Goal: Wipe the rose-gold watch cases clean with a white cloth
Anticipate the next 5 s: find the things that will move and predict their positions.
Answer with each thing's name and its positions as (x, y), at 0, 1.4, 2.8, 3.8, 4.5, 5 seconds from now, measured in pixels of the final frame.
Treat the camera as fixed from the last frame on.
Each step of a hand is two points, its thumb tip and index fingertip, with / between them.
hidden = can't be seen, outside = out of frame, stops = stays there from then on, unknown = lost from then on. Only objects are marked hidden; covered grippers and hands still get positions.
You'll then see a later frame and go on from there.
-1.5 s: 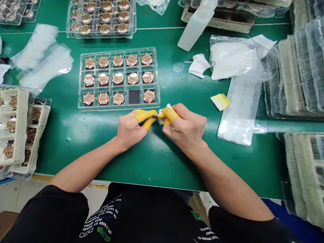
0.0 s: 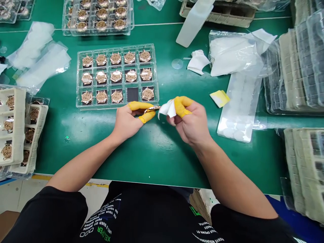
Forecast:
white cloth: (168, 109) (162, 115) hidden (196, 103) (165, 105) (159, 114)
rose-gold watch case: (152, 109) (155, 111) (131, 90) (132, 96) stops
rose-gold watch case: (117, 97) (117, 97) (117, 97) (149, 112) (152, 114) (151, 119)
left hand: (155, 114)/(152, 107) (165, 121)/(157, 113) (128, 92)/(134, 90) (158, 119)/(153, 112) (153, 119)/(154, 115) (153, 122)/(156, 120)
right hand: (173, 102)/(167, 110) (164, 100)/(163, 112) unknown

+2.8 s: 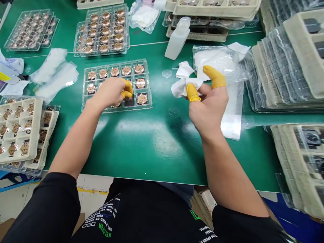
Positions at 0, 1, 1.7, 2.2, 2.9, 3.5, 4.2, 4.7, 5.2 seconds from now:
white cloth: hidden (187, 105) (153, 106) (151, 115) (149, 117) (151, 110) (150, 107) (156, 108) (154, 109)
rose-gold watch case: (116, 104) (142, 113) (145, 115) (145, 120) (143, 119) (145, 111) (143, 114) (141, 108) (145, 113)
left hand: (126, 98)/(130, 96) (150, 119)/(146, 114) (147, 119)/(148, 117) (147, 123)/(150, 121) (143, 121)/(147, 121) (147, 117)/(147, 111) (147, 118)/(146, 113) (146, 113)/(141, 108) (147, 118)/(146, 112)

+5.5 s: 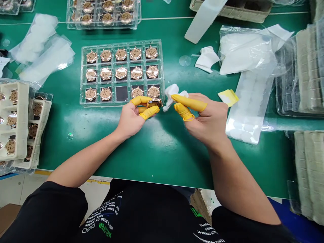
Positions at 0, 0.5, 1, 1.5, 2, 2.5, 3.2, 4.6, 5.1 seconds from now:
white cloth: (173, 95) (165, 103) (165, 104) (164, 105) (163, 120) (165, 117) (168, 114) (161, 110) (162, 116)
rose-gold watch case: (154, 103) (156, 108) (156, 109) (153, 109) (155, 108) (121, 94) stops
rose-gold watch case: (106, 94) (106, 94) (106, 94) (106, 94) (106, 94) (106, 95) (107, 97) (155, 111) (156, 114)
left hand: (160, 109)/(154, 103) (160, 116)/(159, 108) (163, 116)/(157, 109) (162, 114)/(154, 109) (160, 111)/(154, 105) (123, 95)/(122, 88) (108, 98)/(101, 93) (155, 118)/(157, 111) (148, 115)/(155, 112)
right hand: (175, 107)/(170, 101) (165, 113)/(161, 107) (170, 112)/(160, 108) (166, 112)/(161, 108) (163, 110)/(162, 117) unknown

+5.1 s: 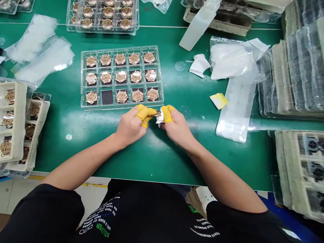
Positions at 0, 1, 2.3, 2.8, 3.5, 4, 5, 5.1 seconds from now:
white cloth: (160, 117) (164, 102) (160, 108) (158, 114) (181, 98) (175, 106) (177, 98) (173, 111)
rose-gold watch case: (156, 115) (149, 104) (150, 113) (150, 111) (107, 98) stops
rose-gold watch case: (91, 97) (91, 97) (91, 97) (91, 97) (90, 98) (90, 99) (136, 99) (152, 109)
left hand: (148, 115)/(155, 113) (155, 110)/(149, 105) (155, 117)/(155, 113) (155, 115)/(152, 108) (112, 97)/(109, 92) (102, 96)/(92, 94) (135, 101)/(130, 97) (153, 113)/(147, 108)
right hand: (159, 113)/(163, 118) (162, 110)/(158, 107) (164, 114)/(155, 109) (162, 111)/(160, 112) (185, 99)/(182, 93) (179, 102)/(183, 94) (180, 104)/(179, 97) (176, 108)/(175, 101)

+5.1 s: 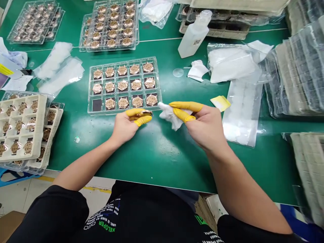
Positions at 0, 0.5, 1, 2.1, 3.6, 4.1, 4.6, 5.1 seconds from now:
white cloth: (170, 115) (156, 120) (151, 120) (159, 122) (163, 119) (159, 118) (160, 119) (159, 115)
rose-gold watch case: (145, 113) (147, 124) (143, 125) (151, 121) (146, 110) (152, 117) (146, 110) (149, 117)
left hand: (150, 117)/(146, 113) (150, 126)/(152, 129) (149, 129)/(149, 128) (151, 125)/(154, 123) (151, 116)/(148, 110) (155, 124)/(153, 117) (151, 115)/(147, 110) (155, 123)/(154, 116)
right hand: (172, 112)/(171, 105) (158, 124)/(150, 121) (158, 123)/(151, 123) (163, 121)/(159, 121) (164, 110)/(162, 116) (161, 117)/(159, 117) (161, 113)/(162, 116) (159, 117)/(153, 113)

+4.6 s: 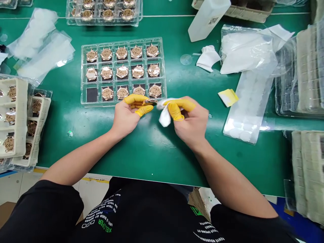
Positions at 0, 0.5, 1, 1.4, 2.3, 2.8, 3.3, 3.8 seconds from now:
white cloth: (165, 113) (163, 108) (158, 118) (172, 101) (182, 99) (178, 96) (223, 42) outside
rose-gold watch case: (150, 103) (153, 110) (154, 110) (92, 79) (88, 95) stops
rose-gold watch case: (154, 70) (154, 70) (154, 70) (154, 70) (154, 70) (153, 73) (157, 110) (154, 108)
left hand: (154, 108)/(149, 102) (159, 118)/(157, 109) (158, 115)/(155, 109) (101, 80)/(95, 72) (84, 78)/(83, 72) (151, 74)/(151, 68) (157, 113)/(156, 107) (158, 114)/(157, 108)
right hand: (167, 106)/(167, 110) (163, 111)/(157, 106) (161, 107)/(162, 116) (180, 103)/(177, 104) (181, 96)/(185, 87) (178, 94)/(181, 86) (223, 46)/(230, 33) (204, 26)/(216, 24)

